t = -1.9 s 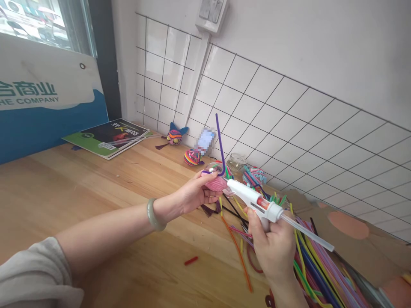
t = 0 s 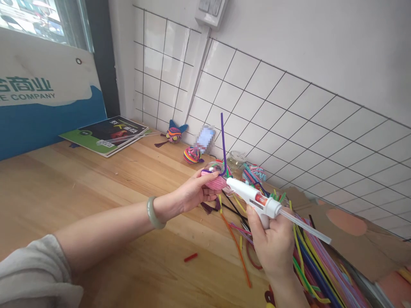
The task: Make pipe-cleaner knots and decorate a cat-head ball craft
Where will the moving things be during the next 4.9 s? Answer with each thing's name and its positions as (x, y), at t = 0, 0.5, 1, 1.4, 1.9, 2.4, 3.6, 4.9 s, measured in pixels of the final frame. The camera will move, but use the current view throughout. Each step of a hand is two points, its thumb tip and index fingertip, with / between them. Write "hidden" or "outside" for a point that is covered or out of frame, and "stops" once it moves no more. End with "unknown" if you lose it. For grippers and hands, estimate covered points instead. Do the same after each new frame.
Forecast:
clear cat-head ball decorated with pipe cleaners: (216, 176) (216, 176) (215, 175) (211, 168) (211, 167) (230, 194) (228, 187) (224, 217)
white hot glue gun: (258, 201) (258, 201) (266, 198) (262, 199) (206, 224) (211, 225) stops
purple pipe cleaner: (224, 156) (223, 155) (223, 154) (217, 148) (223, 147) (259, 185) (288, 218) (276, 291)
left hand: (219, 173)/(216, 174) (219, 173)/(217, 174) (218, 171)/(218, 173) (213, 165)/(212, 167) (214, 166)/(214, 163) (237, 202)/(234, 184) (230, 209)/(225, 168) (208, 214)/(226, 187)
right hand: (248, 210)/(258, 205) (249, 209)/(259, 206) (259, 205)/(260, 205) (266, 204)/(260, 206) (215, 217)/(215, 222) (245, 206)/(243, 204) (242, 211)/(240, 208) (220, 256)/(232, 196)

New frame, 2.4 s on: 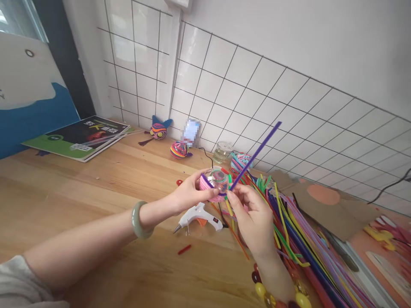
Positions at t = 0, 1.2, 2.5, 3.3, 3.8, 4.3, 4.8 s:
clear cat-head ball decorated with pipe cleaners: (216, 184) (213, 178) (205, 208) (217, 217) (209, 203) (199, 177) (205, 176)
purple pipe cleaner: (243, 172) (269, 199) (255, 269) (260, 280) (251, 268) (252, 239) (241, 193)
left hand: (222, 191)/(220, 174) (216, 199)/(209, 159) (187, 207)/(206, 178) (201, 226)/(228, 196) (191, 202)/(209, 182) (203, 198)/(186, 162) unknown
right hand: (231, 194)/(229, 192) (228, 199)/(225, 196) (201, 247)/(214, 186) (264, 217)/(248, 211) (260, 203)/(256, 193) (227, 203)/(229, 198) (221, 197)/(220, 189)

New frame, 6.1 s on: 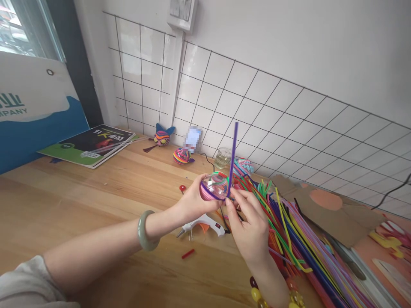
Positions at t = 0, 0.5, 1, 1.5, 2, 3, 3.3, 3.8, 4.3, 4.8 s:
purple pipe cleaner: (231, 174) (227, 172) (227, 173) (217, 172) (212, 175) (222, 173) (216, 172) (212, 173) stops
left hand: (224, 202)/(214, 178) (224, 202)/(215, 177) (224, 203)/(214, 177) (225, 203)/(216, 177) (223, 204)/(217, 177) (225, 205)/(225, 185) (224, 204)/(224, 185) (223, 205)/(224, 185) (222, 205)/(223, 185) (224, 205)/(226, 187)

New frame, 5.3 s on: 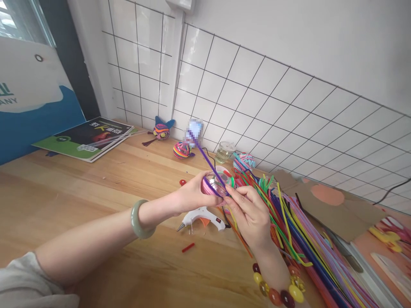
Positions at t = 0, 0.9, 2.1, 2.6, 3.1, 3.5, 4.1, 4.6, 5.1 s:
clear cat-head ball decorated with pipe cleaners: (216, 184) (216, 186) (216, 188) (217, 186) (215, 184) (204, 164) (197, 157) stops
white hot glue gun: (202, 215) (202, 215) (202, 215) (202, 215) (202, 215) (202, 215) (198, 213) (203, 216) (259, 186)
purple pipe cleaner: (213, 168) (211, 171) (204, 176) (205, 174) (205, 173) (189, 157) (183, 151) (182, 149) (185, 153)
left hand: (226, 202)/(225, 180) (228, 204)/(228, 189) (222, 181)/(224, 179) (218, 176)/(223, 174) (214, 171)/(225, 176) (201, 155)/(207, 155) (194, 148)/(201, 150) (193, 147)/(198, 141) (198, 153)/(200, 141)
right hand: (229, 199)/(226, 185) (230, 200)/(226, 185) (227, 201)/(223, 186) (236, 197)/(239, 182) (234, 202)/(228, 188) (243, 198)/(240, 189) (203, 213)/(204, 216) (208, 221)/(205, 216) (258, 193)/(249, 196)

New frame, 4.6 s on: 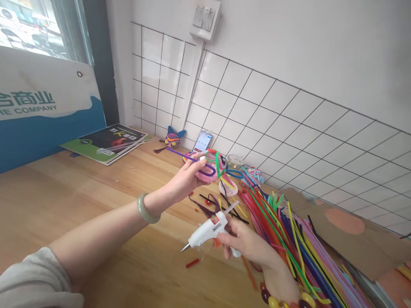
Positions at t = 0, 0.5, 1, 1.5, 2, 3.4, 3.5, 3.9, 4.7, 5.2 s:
clear cat-head ball decorated with pipe cleaners: (209, 167) (212, 168) (214, 169) (216, 178) stops
white hot glue gun: (211, 230) (272, 204) (272, 207) (271, 208) (271, 208) hidden hidden (269, 209) stops
purple pipe cleaner: (195, 160) (198, 165) (198, 166) (206, 171) stops
left hand: (206, 160)/(210, 154) (211, 165)/(212, 154) (211, 167)/(212, 153) (213, 167)/(220, 164) stops
right hand: (215, 235)/(212, 230) (270, 212)/(260, 213) (266, 217)/(255, 220) (264, 218)/(253, 225) (263, 218)/(253, 215) unknown

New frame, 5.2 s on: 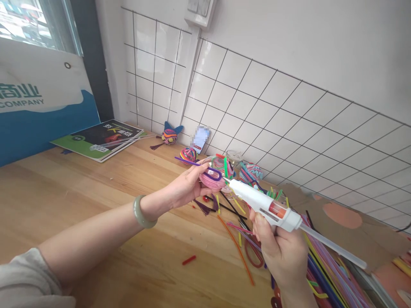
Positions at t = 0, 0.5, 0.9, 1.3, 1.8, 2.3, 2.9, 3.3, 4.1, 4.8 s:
clear cat-head ball decorated with pipe cleaners: (215, 174) (205, 166) (206, 166) (212, 175) (225, 192) stops
white hot glue gun: (265, 206) (258, 204) (201, 235) (205, 233) stops
purple pipe cleaner: (204, 167) (195, 160) (194, 160) (201, 166) (212, 184) (213, 185) (212, 189) stops
left hand: (210, 163)/(218, 159) (200, 157)/(210, 159) (201, 158)/(210, 160) (208, 165)/(213, 160) (222, 185)/(222, 173) (225, 188)/(227, 177) (225, 190)/(224, 178) stops
right hand: (257, 215)/(252, 219) (263, 207)/(251, 213) (202, 230)/(202, 240) (224, 211)/(225, 218) (236, 209)/(238, 209) (238, 209)/(240, 212) stops

